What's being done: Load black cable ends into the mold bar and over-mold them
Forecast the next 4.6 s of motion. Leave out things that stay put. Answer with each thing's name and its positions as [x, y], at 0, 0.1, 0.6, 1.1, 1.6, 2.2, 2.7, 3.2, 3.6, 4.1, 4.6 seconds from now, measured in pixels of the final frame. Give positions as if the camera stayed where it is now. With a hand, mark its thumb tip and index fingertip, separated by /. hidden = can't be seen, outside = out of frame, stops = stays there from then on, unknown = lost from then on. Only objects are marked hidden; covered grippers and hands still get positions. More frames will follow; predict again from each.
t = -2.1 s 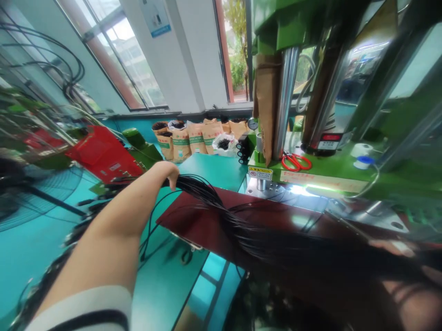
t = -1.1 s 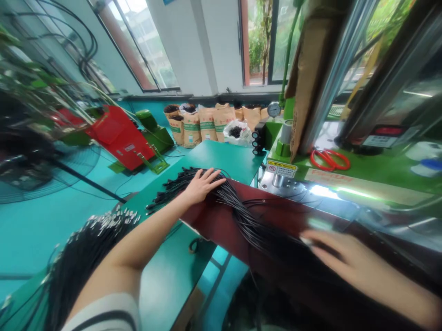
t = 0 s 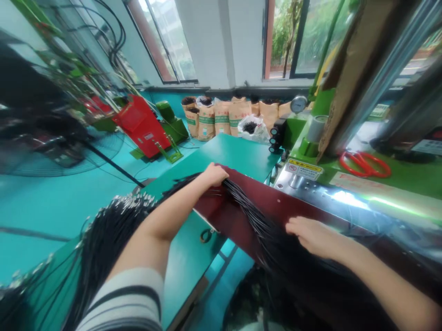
large bundle of black cables: [273, 244] [272, 244] [260, 220] [260, 218] [259, 222] [257, 220] [263, 231] [270, 243] [281, 222] [290, 231] [298, 237]
left hand: [220, 180]/[223, 181] [220, 182]/[227, 180] [181, 202]/[187, 181] [198, 164]/[198, 161] [192, 181]/[199, 169] [196, 169]/[197, 168] [243, 219]/[269, 213] [243, 216]/[257, 217] [254, 196]/[265, 195] outside/[324, 329] [318, 301]/[311, 256]
right hand: [303, 234]/[290, 238] [298, 234]/[286, 235] [279, 244]/[271, 221] [283, 248]/[272, 226] [282, 249]/[271, 227] [283, 250]/[275, 228] [292, 264]/[287, 233] outside outside/[400, 278] outside/[398, 276] [435, 330]/[402, 280]

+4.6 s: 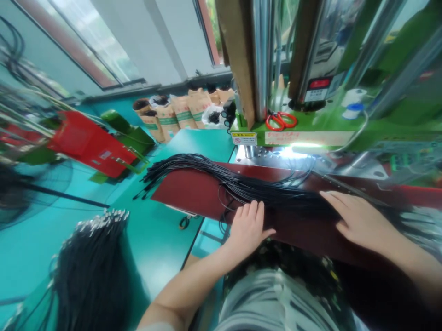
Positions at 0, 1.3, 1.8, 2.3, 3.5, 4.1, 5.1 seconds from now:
large bundle of black cables: [256, 191] [244, 191] [244, 191] [252, 192] [240, 184] stops
small bunch of black cables: hidden [262, 251] [268, 256] [297, 257] [294, 265] [320, 266] [303, 238]
left hand: [273, 229]/[263, 201] [239, 244]/[236, 247] [247, 233]/[251, 214] [243, 183]/[243, 186] [236, 241]/[233, 248] [334, 288]/[328, 278] [336, 216]/[327, 221]

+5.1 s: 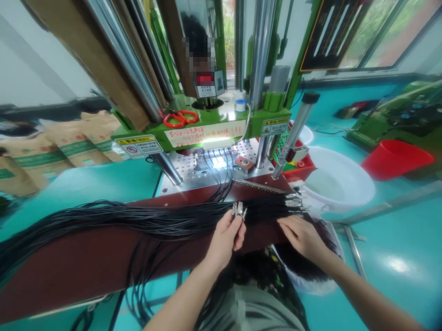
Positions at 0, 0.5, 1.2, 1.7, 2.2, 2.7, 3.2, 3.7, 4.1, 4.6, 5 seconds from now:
small bunch of black cables: [228, 248] [226, 243] [212, 254] [233, 254] [234, 252] [231, 249] [230, 250] [226, 251] stops
metal mold bar: [261, 187] [257, 183] [261, 180] [250, 200] [243, 200] [247, 201] [245, 203] [248, 199] [244, 204] stops
left hand: [244, 215]/[243, 221] [239, 210]/[243, 214] [230, 218]/[227, 223] [253, 228]/[249, 234] [251, 228]/[247, 235] [250, 221]/[246, 230] [250, 222]/[246, 231] [232, 212]/[232, 220] [243, 216]/[237, 225] stops
right hand: [280, 226]/[273, 223] [274, 189]/[268, 185] [276, 186]/[277, 184] [256, 214]/[250, 221] [253, 220]/[248, 214] [257, 217]/[252, 209] [255, 219]/[250, 210] [257, 215]/[253, 210] [254, 219]/[250, 211] stops

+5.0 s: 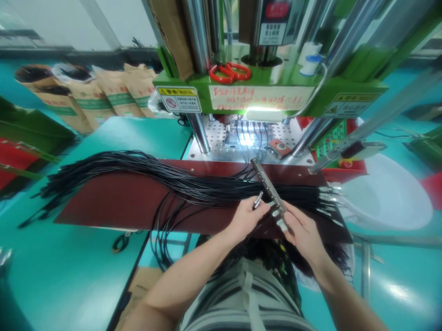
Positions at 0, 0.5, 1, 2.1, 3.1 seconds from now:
left hand: [272, 203]/[262, 211] [255, 189]/[255, 200] [264, 198]/[258, 205] [253, 185]/[252, 193] [246, 182]/[247, 191]

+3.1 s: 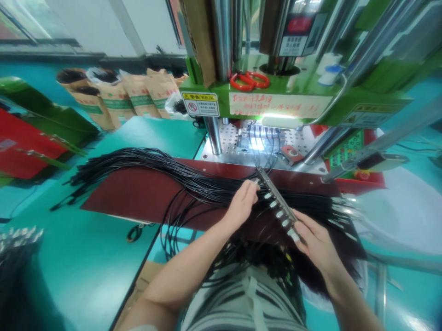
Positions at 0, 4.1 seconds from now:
small bunch of black cables: [246, 237] [267, 189]
metal mold bar: [278, 199] [304, 191]
left hand: [257, 187]/[257, 195] [277, 141]/[287, 149]

